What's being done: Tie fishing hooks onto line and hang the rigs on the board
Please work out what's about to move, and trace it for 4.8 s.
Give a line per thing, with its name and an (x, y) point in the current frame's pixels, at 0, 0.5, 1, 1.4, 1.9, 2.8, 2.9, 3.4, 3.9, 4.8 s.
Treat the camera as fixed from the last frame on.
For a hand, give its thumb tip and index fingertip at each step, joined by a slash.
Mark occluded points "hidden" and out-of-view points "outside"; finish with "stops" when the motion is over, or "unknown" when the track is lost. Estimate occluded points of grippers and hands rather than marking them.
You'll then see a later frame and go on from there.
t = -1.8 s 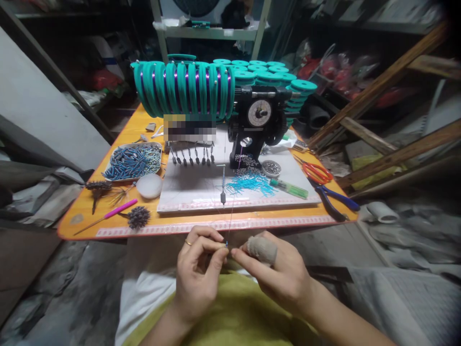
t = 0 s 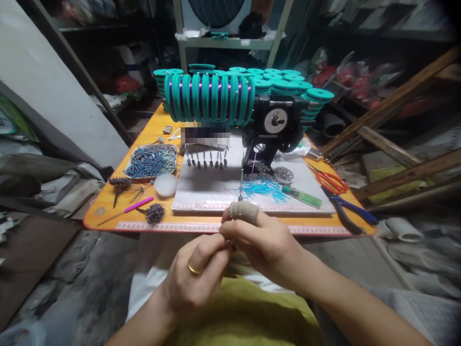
left hand: (224, 252)/(234, 250) (218, 243)/(223, 248) (235, 242)/(231, 256) (212, 227)/(207, 222) (230, 217)/(226, 222) (237, 236)/(233, 239) (236, 235)/(232, 238) (235, 237)/(232, 239) (229, 234)/(229, 231) (198, 232)/(197, 224)
right hand: (236, 235)/(222, 231) (237, 246)/(227, 235) (239, 245)/(240, 236) (241, 228)/(241, 223) (241, 237)/(242, 232) (241, 235)/(241, 228) (241, 235)/(241, 227) (239, 235)/(239, 228) (237, 233)/(235, 225) (235, 227)/(234, 223)

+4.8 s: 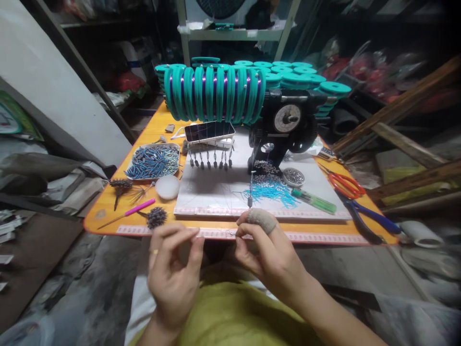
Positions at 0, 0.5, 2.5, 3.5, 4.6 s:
pink-handled needle tool: (131, 211) (131, 211) hidden (115, 204) hidden
fishing line rig with gray sinker: (250, 201) (246, 204) (236, 209) (222, 212) (237, 209)
left hand: (201, 241)/(199, 233) (222, 258)/(234, 249) (241, 44)/(223, 79) (110, 212)/(115, 211) (207, 255)/(219, 251)
right hand: (241, 236)/(241, 231) (238, 249)/(239, 242) (227, 263)/(221, 258) (217, 253)/(216, 250) (236, 242)/(233, 238)

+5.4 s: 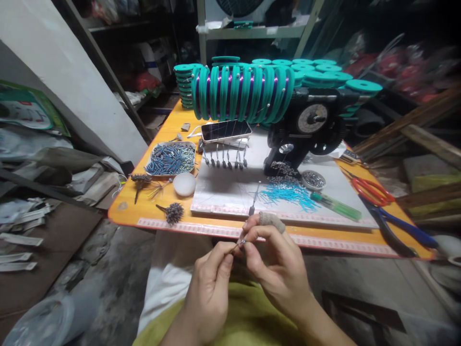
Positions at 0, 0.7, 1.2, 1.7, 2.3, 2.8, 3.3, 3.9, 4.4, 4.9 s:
blue-handled pliers: (396, 230) (396, 230) (396, 230) (396, 230) (396, 230) (396, 230) (409, 225) (435, 251) (256, 270) (247, 273)
fishing line rig with gray sinker: (251, 210) (252, 211) (251, 212) (249, 211) (238, 218) (213, 232) (234, 203) (229, 200) (233, 209) (227, 209)
left hand: (233, 255)/(243, 247) (231, 256)/(244, 251) (229, 254)/(239, 256) (223, 259)/(220, 244) (214, 296)/(214, 299) unknown
right hand: (248, 247)/(247, 241) (249, 247)/(248, 243) (245, 251)/(243, 246) (239, 260)/(235, 252) (254, 245)/(248, 237) (252, 262)/(236, 243) (385, 193)/(382, 186) (402, 252)/(420, 227) (257, 282)/(247, 256) (242, 284)/(237, 263)

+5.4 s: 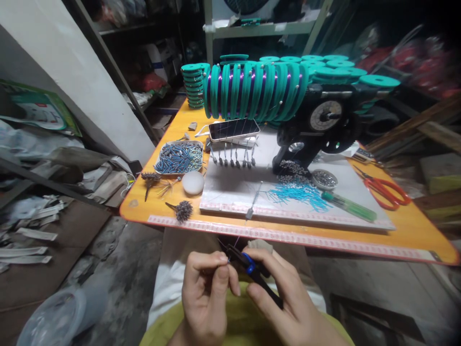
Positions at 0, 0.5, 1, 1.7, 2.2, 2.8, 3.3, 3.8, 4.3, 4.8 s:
blue-handled pliers: (254, 269) (255, 269) (252, 283) (247, 274) (252, 281) (342, 252) (413, 230) stops
fishing line rig with gray sinker: (249, 213) (252, 215) (242, 211) (240, 210) (250, 215) (257, 214) (273, 206) (271, 207) (275, 209) (240, 197)
left hand: (222, 268)/(220, 268) (220, 266)/(217, 265) (203, 269)/(212, 286) (209, 269)/(212, 282) (196, 271)/(210, 282) (221, 267)/(226, 275) (213, 241)/(225, 269) (236, 242)/(241, 263) (212, 222)/(222, 256) (231, 250)/(218, 246)
right hand: (257, 281)/(247, 257) (255, 283)/(244, 263) (241, 302)/(233, 296) (249, 285)/(236, 276) (243, 298)/(240, 291) (368, 229)/(384, 199) (282, 229)/(257, 235) (268, 287)/(246, 230) (283, 220)/(257, 233) (387, 184)/(391, 176)

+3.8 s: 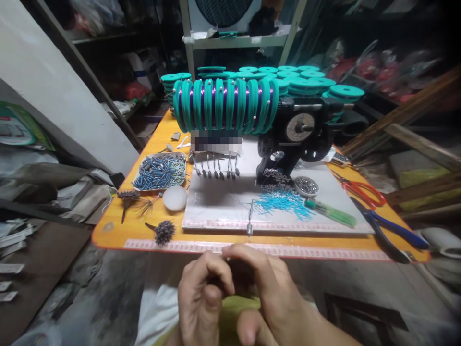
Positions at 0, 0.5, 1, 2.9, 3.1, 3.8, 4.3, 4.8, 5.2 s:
pink-handled needle tool: hidden hidden (215, 309) (213, 314) (211, 312) hidden hidden hidden (137, 228)
red-handled scissors: (361, 191) (361, 191) (366, 188) hidden (369, 191) (376, 197) stops
fishing line rig with gray sinker: (250, 229) (255, 228) (222, 215) (227, 214) (242, 219) (226, 198) (233, 180) (235, 188) (235, 211)
left hand: (208, 282)/(221, 297) (187, 252)/(201, 288) (211, 279)/(201, 271) (215, 269)/(217, 258) (217, 265)/(214, 272) (212, 250)/(212, 252) (167, 245)/(172, 237) (141, 218)/(153, 208) (184, 219)/(191, 203)
right hand: (245, 333)/(225, 256) (263, 244)/(240, 255) (362, 189)/(365, 181) unknown

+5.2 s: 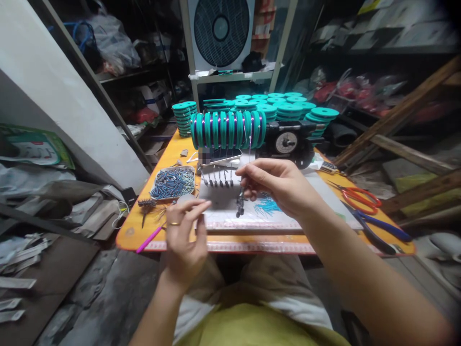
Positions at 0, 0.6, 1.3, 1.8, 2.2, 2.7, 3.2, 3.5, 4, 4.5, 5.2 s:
fishing line rig with gray sinker: (240, 206) (243, 196) (244, 209) (239, 226) (246, 224) (242, 223) (244, 213) (250, 208) (247, 214) stops
green lighter: (326, 213) (326, 213) (326, 213) (326, 213) (326, 213) (326, 213) (326, 213) (326, 213) (326, 213) (326, 213) (292, 272)
small blue tube sleeve: hidden hidden hidden hidden hidden hidden (294, 204) (270, 243) (257, 250) (263, 258) (272, 269)
left hand: (199, 217)/(205, 203) (243, 200)/(247, 198) (236, 211)/(230, 190) (237, 265)/(247, 273) (272, 310)/(288, 294) (256, 264)/(263, 265) (263, 246)/(265, 243) (265, 243)/(264, 243) (254, 248)/(248, 251) (256, 250)/(244, 252) (263, 273)/(266, 269)
right hand: (246, 167)/(233, 175) (248, 156)/(241, 156) (247, 193)/(236, 194) (242, 237)/(230, 230) (265, 297)/(262, 307) (287, 207)/(280, 200) (297, 209)/(291, 205) (281, 243)/(274, 238) (265, 248)/(258, 243) (301, 225)/(295, 213) (296, 254)/(283, 294)

